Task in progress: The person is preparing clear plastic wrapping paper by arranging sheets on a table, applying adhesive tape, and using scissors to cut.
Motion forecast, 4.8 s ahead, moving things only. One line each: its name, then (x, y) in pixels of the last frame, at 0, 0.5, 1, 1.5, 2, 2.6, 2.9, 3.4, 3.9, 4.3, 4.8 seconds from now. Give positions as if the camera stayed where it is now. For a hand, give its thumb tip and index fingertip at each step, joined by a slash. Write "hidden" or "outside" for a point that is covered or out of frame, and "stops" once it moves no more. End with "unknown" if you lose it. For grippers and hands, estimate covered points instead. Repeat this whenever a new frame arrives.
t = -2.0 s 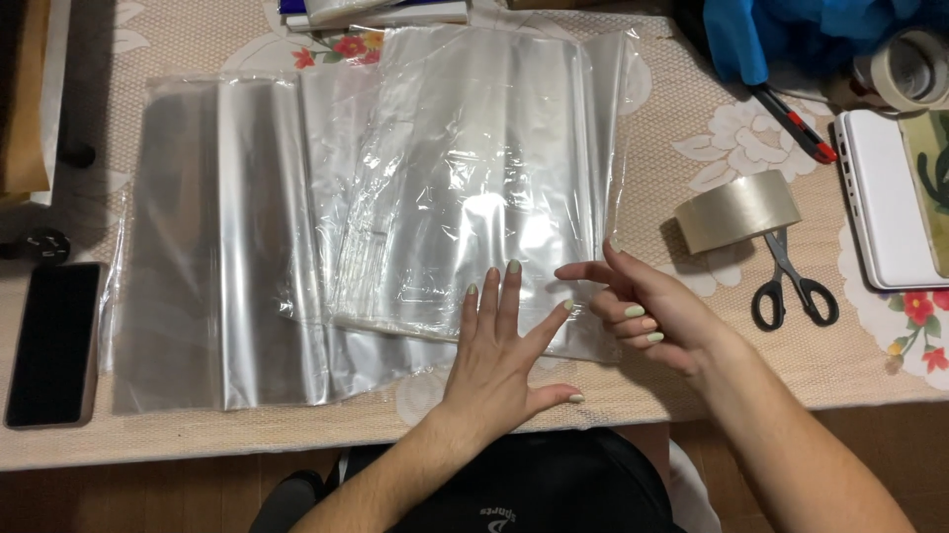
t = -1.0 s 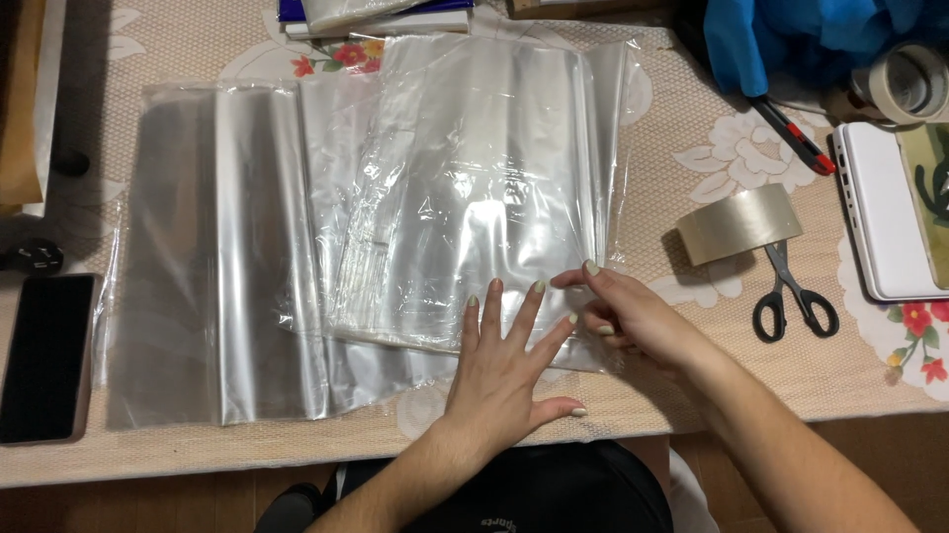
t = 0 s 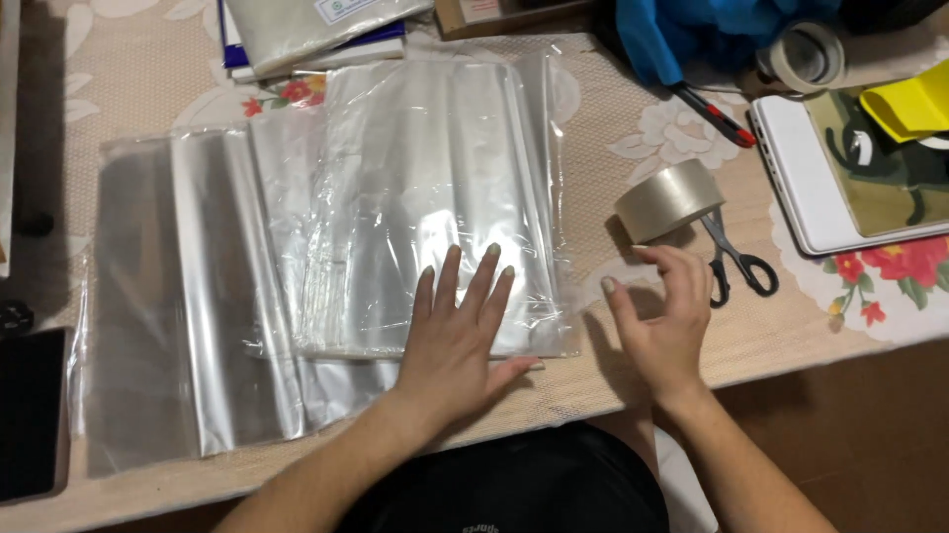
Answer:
wide roll of clear packing tape: (669, 201) (663, 194) (651, 248) (687, 243) (679, 236) (611, 258) (611, 229) (625, 284) (643, 287) (630, 277) (613, 253)
left hand: (541, 359)/(511, 269) (584, 211)/(619, 189) (562, 201)/(614, 212) (588, 314)/(621, 265) (585, 312)/(599, 280) (586, 354)/(603, 168) (573, 305)/(587, 182) (583, 379)/(603, 191) (594, 381)/(619, 197) (579, 368)/(604, 197) (569, 321)/(604, 216)
right hand: (611, 280)/(634, 253) (618, 220)/(625, 212) (648, 299)/(616, 292) (662, 305)/(628, 289) (668, 304)/(623, 292) (591, 338)/(568, 327) (646, 355)/(689, 300) (643, 343)/(658, 329) (647, 360)/(644, 347) (647, 351)/(631, 335) (623, 332)/(629, 327)

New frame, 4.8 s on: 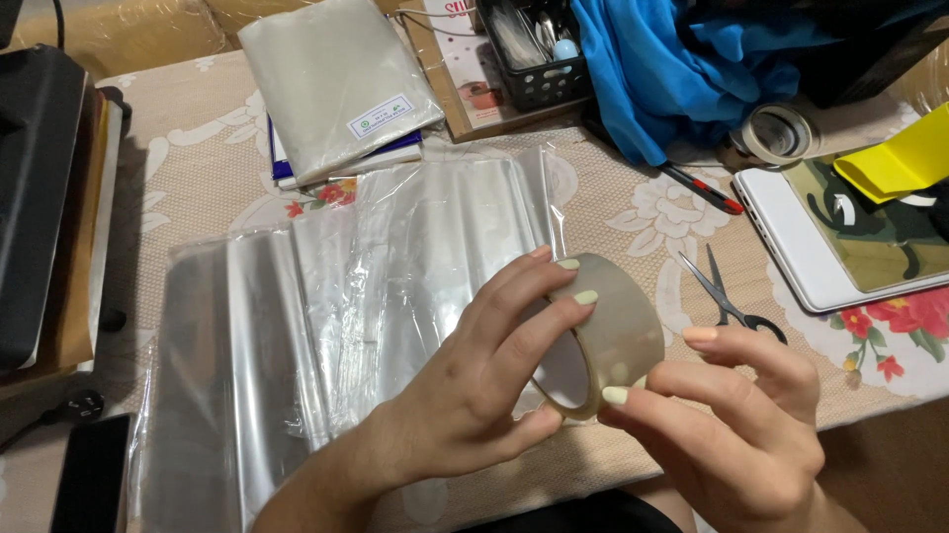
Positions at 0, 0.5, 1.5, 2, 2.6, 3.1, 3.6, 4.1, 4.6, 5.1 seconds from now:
left hand: (566, 393)/(583, 306) (574, 410)/(576, 302) (578, 414)/(558, 256) (579, 410)/(562, 256) (586, 383)/(574, 318) (581, 364)/(563, 326) (577, 360)/(574, 343) (579, 371)/(582, 351) (574, 357)/(586, 356) (581, 356)/(582, 350)
right hand: (615, 400)/(619, 396) (630, 404)/(653, 396) (634, 380)/(640, 367) (634, 376)/(636, 368) (621, 443)/(666, 335) (660, 367)/(659, 360) (658, 364)/(660, 348) (673, 372)/(668, 350) (666, 359)/(672, 357) (654, 355)/(685, 337)

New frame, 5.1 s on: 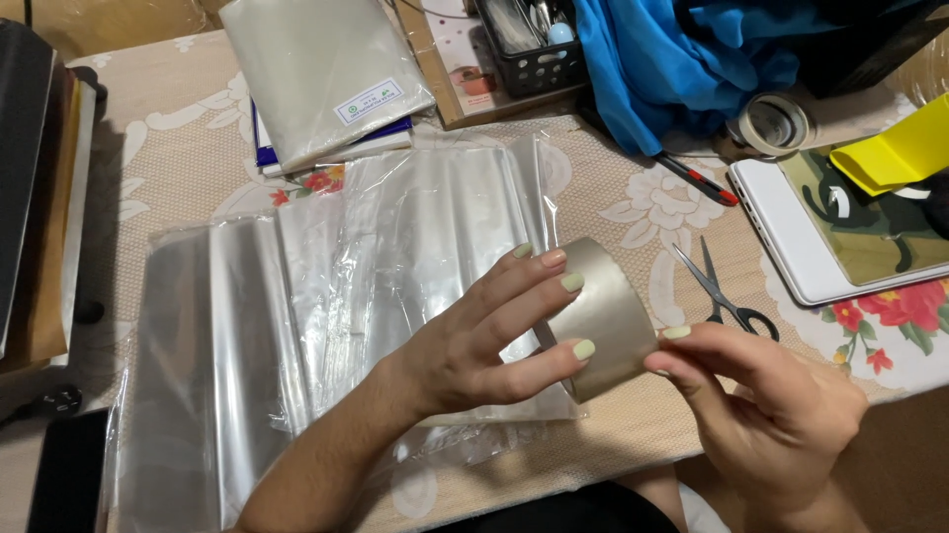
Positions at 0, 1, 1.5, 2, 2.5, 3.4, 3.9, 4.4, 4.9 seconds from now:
wide roll of clear packing tape: (595, 317) (593, 312) (586, 307) (585, 308) (602, 302) (592, 316) (587, 315) (560, 318) (556, 311)
left hand: (574, 357)/(576, 353) (580, 359)/(581, 357) (581, 343)/(584, 362) (564, 348)/(555, 332) (519, 347)/(535, 265) (503, 315)/(516, 320) (524, 337)/(530, 294) (485, 317)/(498, 319) (471, 338)/(487, 350)
right hand: (649, 356)/(682, 339) (656, 346)/(653, 346) (659, 338)/(666, 329) (681, 365)/(678, 361) (602, 381)/(600, 356) (577, 398)/(568, 370) (568, 394)/(575, 366) (547, 394)/(554, 359) (553, 387)/(566, 351)

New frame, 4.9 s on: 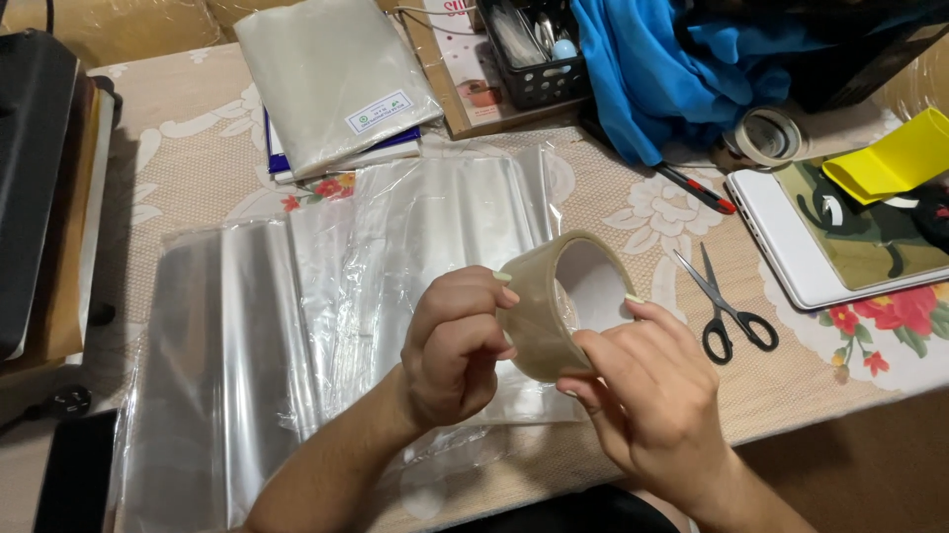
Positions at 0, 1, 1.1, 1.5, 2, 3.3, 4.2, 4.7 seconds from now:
wide roll of clear packing tape: (565, 305) (566, 293) (572, 283) (627, 268) (613, 276) (621, 278) stops
black-handled scissors: (721, 305) (721, 305) (721, 305) (721, 305) (721, 305) (721, 305) (793, 326) (746, 262)
left hand: (485, 329)/(500, 341) (526, 264)/(535, 268) (527, 258)/(536, 262) (638, 202)/(636, 218) (621, 181)/(640, 206) (657, 186)/(673, 213) (681, 179)/(707, 200) (691, 173)/(713, 188)
right hand: (563, 379)/(574, 344) (559, 342)/(572, 312) (568, 314)/(581, 285) (614, 256)/(622, 254) (598, 273)/(615, 275) (648, 319)/(650, 284) (780, 369)/(765, 308) (747, 320)/(734, 259)

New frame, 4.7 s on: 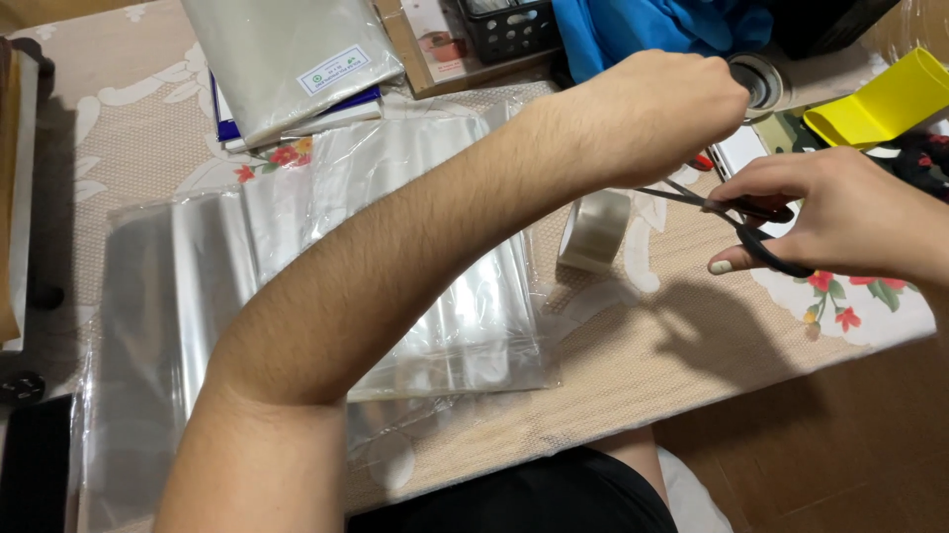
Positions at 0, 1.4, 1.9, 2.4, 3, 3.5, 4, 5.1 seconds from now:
wide roll of clear packing tape: (595, 231) (596, 229) (597, 231) (598, 223) (599, 223) (600, 222) (599, 226) (605, 213)
black-handled scissors: (722, 210) (727, 206) (724, 197) (722, 218) (703, 206) (702, 204) (704, 204) (699, 240)
cut strip of clear tape: hidden hidden hidden hidden hidden hidden (665, 69) (642, 59)
left hand: (667, 116)/(690, 132) (655, 186)/(764, 67) (628, 164)/(714, 85) (612, 140)/(717, 64) (615, 135)/(717, 68) (614, 133)/(721, 65) (607, 180)/(652, 58) (613, 155)/(626, 24)
right hand: (724, 272)/(713, 209) (716, 249)/(705, 191) (754, 224)/(730, 182) (718, 273)/(727, 222) (699, 258)/(701, 210) (699, 253)/(693, 205) (696, 245)/(700, 195) (647, 177)/(671, 183)

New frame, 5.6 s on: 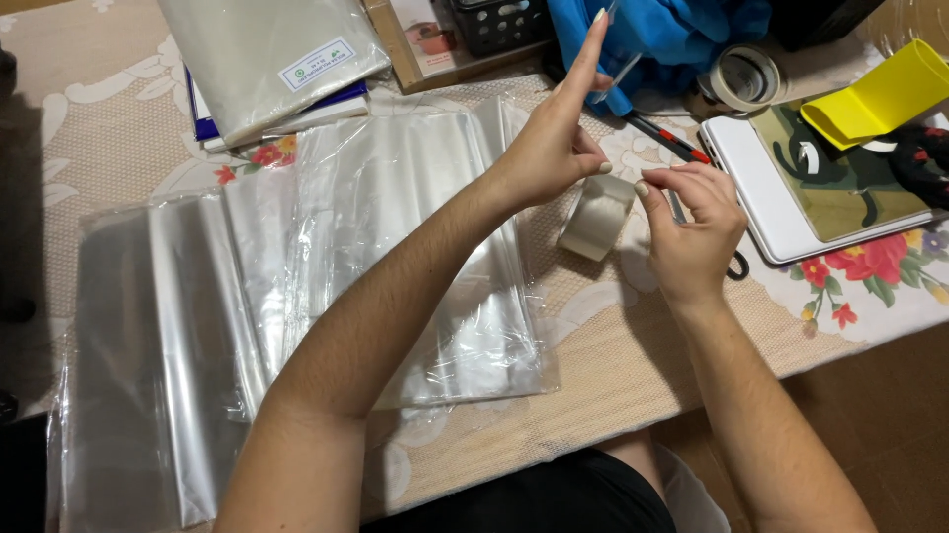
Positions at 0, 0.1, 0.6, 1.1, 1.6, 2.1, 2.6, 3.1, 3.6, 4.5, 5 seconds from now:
wide roll of clear packing tape: (598, 218) (597, 218) (592, 214) (598, 215) (636, 207) stops
cut strip of clear tape: (621, 50) (621, 51) (622, 40) (620, 35) (513, 50) (379, 165) (281, 249) (205, 314) (196, 317) stops
left hand: (606, 158)/(598, 19) (606, 161)/(600, 19) (607, 162)/(609, 25) (652, 178)/(620, 16) (519, 170)/(475, 36) (323, 424)/(285, 222) (304, 382)/(117, 290) (304, 385)/(191, 326) (252, 370)/(176, 327) (251, 371)/(181, 336) (250, 367)/(186, 334)
right hand: (641, 181)/(647, 172) (644, 184)/(647, 176) (661, 172)/(677, 170) (589, 230)/(593, 216) (620, 243)/(627, 237) (465, 324)/(447, 270) (473, 324)/(477, 312) (488, 355)/(507, 280) (535, 336)/(568, 265) (328, 338)/(341, 349) (328, 341)/(352, 346)

